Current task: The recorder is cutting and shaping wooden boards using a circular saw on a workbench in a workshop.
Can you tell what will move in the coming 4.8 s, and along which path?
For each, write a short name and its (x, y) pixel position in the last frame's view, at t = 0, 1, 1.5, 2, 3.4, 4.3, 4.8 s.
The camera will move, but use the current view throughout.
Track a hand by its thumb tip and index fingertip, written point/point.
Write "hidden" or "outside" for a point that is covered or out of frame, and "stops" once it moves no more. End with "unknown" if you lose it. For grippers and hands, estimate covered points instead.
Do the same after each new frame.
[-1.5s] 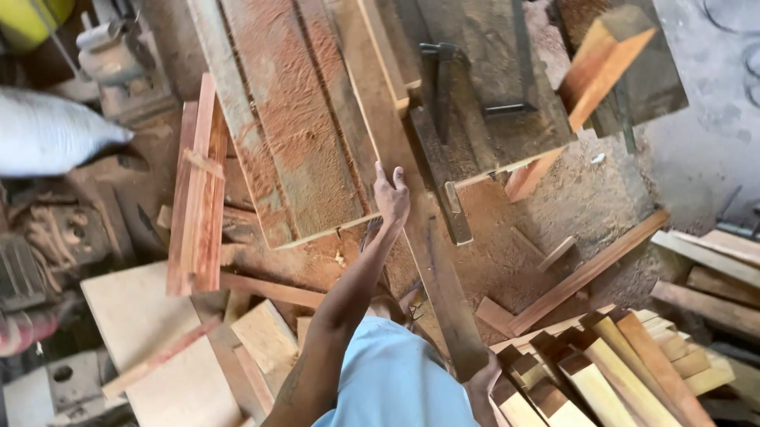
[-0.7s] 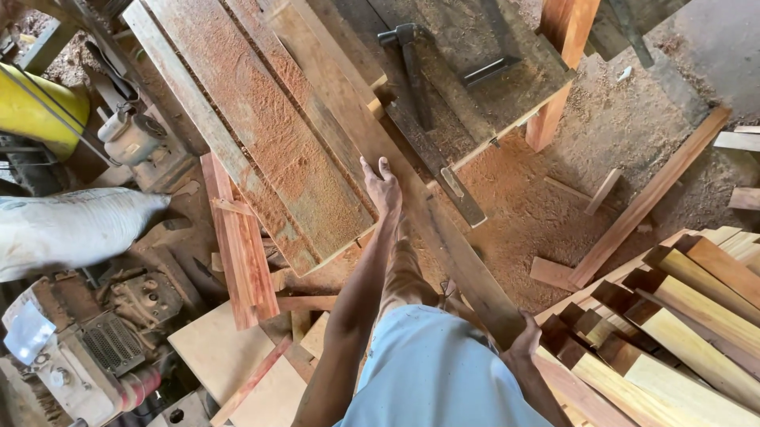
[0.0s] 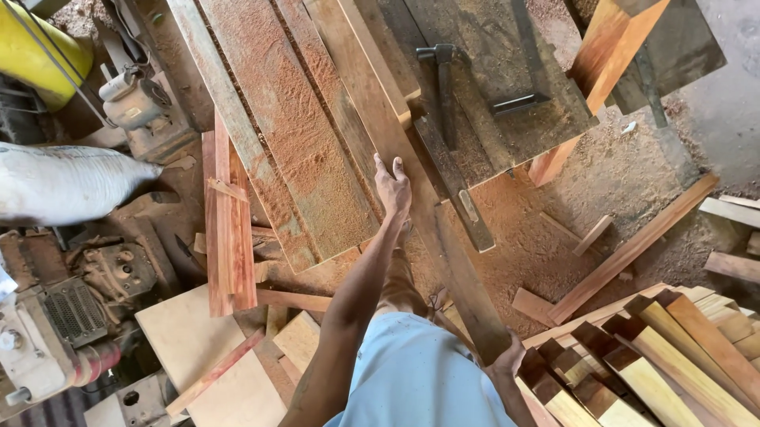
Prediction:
long wooden board: (410, 176) (410, 164) (401, 140) (409, 145) (404, 124) (401, 140) (397, 151)
left hand: (397, 158)/(373, 154) (397, 144)/(373, 138) (406, 153)/(380, 150) (410, 152)/(389, 148) (405, 141)/(383, 137) (395, 147)/(373, 141) (403, 174)/(377, 167)
right hand: (510, 326)/(495, 322) (510, 321)/(494, 316) (505, 291)/(493, 288) (509, 289)/(495, 293) (506, 282)/(495, 303) (461, 295)/(463, 318) (460, 287)/(469, 320)

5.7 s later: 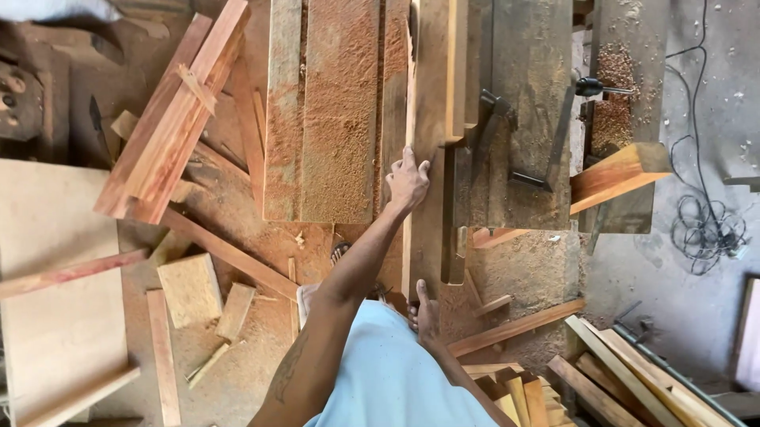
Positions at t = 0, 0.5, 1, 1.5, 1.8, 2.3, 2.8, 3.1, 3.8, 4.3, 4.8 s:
long wooden board: (429, 119) (428, 117) (427, 112) (425, 99) (429, 104) (433, 102) (434, 99) (434, 90) (432, 81) (434, 74) (434, 70)
left hand: (426, 161)/(406, 145) (429, 159)/(408, 144) (430, 156)/(409, 141) (427, 168)/(407, 153) (430, 176)/(411, 160) (433, 174)/(414, 156) (432, 167)/(414, 150) (428, 179)/(413, 164) (428, 168)/(412, 153) (429, 162)/(413, 147) (429, 154)/(413, 140)
right hand: (422, 281)/(411, 306) (425, 276)/(416, 299) (426, 271)/(416, 295) (426, 265)/(417, 289) (429, 264)/(420, 288) (432, 261)/(422, 286) (431, 251)/(422, 276) (430, 244)/(421, 267) (429, 233)/(421, 256) (430, 225)/(421, 249) (430, 216)/(422, 239)

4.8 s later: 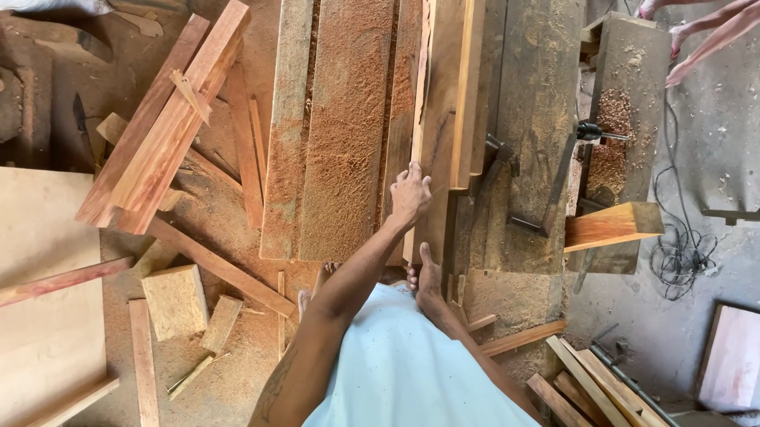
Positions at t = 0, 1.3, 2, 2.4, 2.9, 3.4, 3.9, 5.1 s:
long wooden board: (442, 93) (441, 90) (440, 84) (444, 85) (445, 82) (443, 75) (445, 69) (446, 64)
left hand: (428, 177)/(412, 159) (416, 238)/(409, 199) (416, 237)/(413, 187) (423, 231)/(414, 178) (422, 227)/(414, 174) (426, 213)/(418, 184) (426, 211)/(415, 183) (428, 199)/(416, 182)
right hand: (425, 243)/(414, 265) (427, 225)/(414, 249) (426, 222)/(413, 240) (435, 224)/(439, 197) (435, 213)/(439, 187) (426, 205)/(442, 177) (423, 207)/(441, 176) (426, 197)/(442, 165)

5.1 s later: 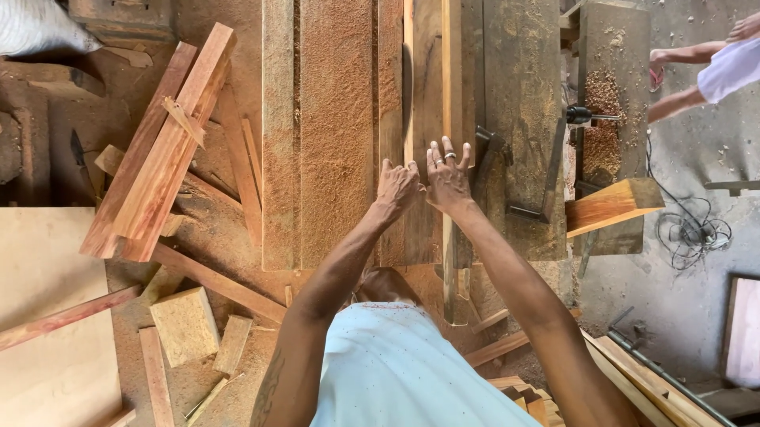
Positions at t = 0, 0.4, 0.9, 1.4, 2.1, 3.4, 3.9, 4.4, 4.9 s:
long wooden board: (425, 50) (426, 55) (424, 62) (430, 64) (429, 51) (426, 48) (428, 41) (425, 12) outside
left hand: (422, 186)/(408, 171) (394, 188)/(394, 188) (268, 203)/(269, 217) (267, 204)/(269, 223) (267, 200)/(270, 220) (269, 205)/(273, 229) (269, 204)/(273, 227) (272, 217)/(277, 239) (278, 225)/(281, 245)
right hand: (420, 184)/(432, 150) (434, 178)/(432, 143) (434, 176)/(431, 139) (436, 170)/(433, 133) (438, 156)/(434, 120) (437, 139)/(434, 105) (438, 130)/(433, 96) (439, 87)/(433, 54) outside

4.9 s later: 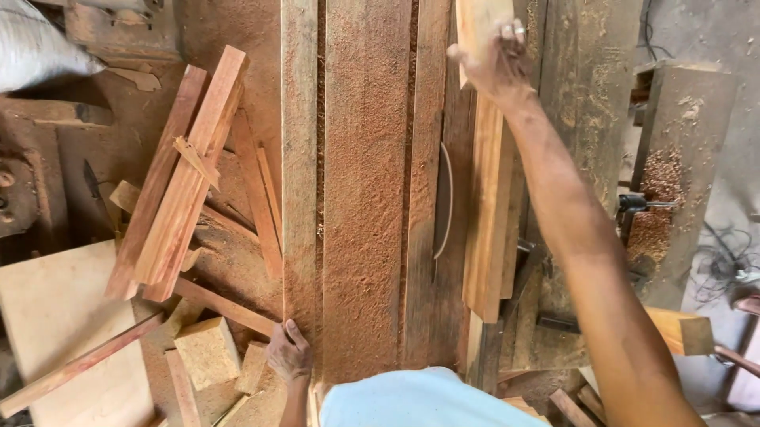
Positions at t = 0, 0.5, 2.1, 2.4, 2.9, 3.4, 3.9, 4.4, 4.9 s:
long wooden board: (484, 24) outside outside outside outside outside (438, 423) (401, 426) (395, 422)
left hand: (288, 321)/(291, 336) (306, 320)/(309, 333) outside outside (443, 426)/(454, 394) (423, 390)/(434, 365) outside outside/(407, 417) (418, 413)/(391, 385)
right hand: (455, 61)/(489, 31) outside outside outside outside outside outside outside outside

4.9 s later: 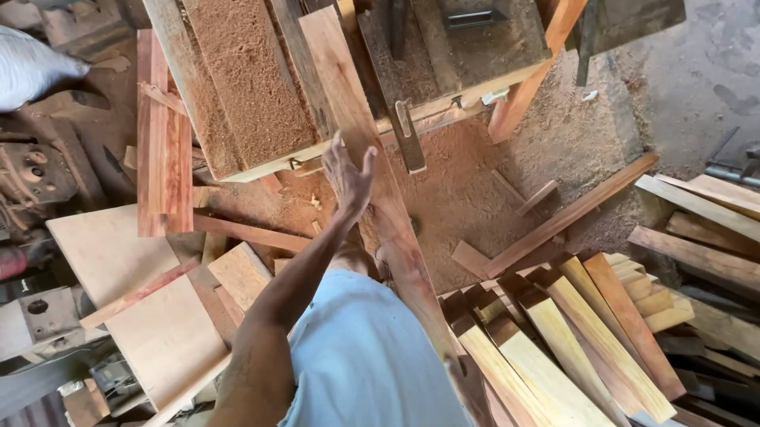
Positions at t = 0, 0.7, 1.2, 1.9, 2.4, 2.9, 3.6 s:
long wooden board: (386, 208) (384, 207) (382, 207) (391, 191) (389, 179) (382, 173) (373, 187)
left hand: (375, 149)/(337, 131) (334, 76)/(296, 35) (282, 51)/(293, 65) (345, 88)/(328, 78) (348, 82)/(329, 71) (341, 83)/(321, 73) (334, 92)/(313, 81)

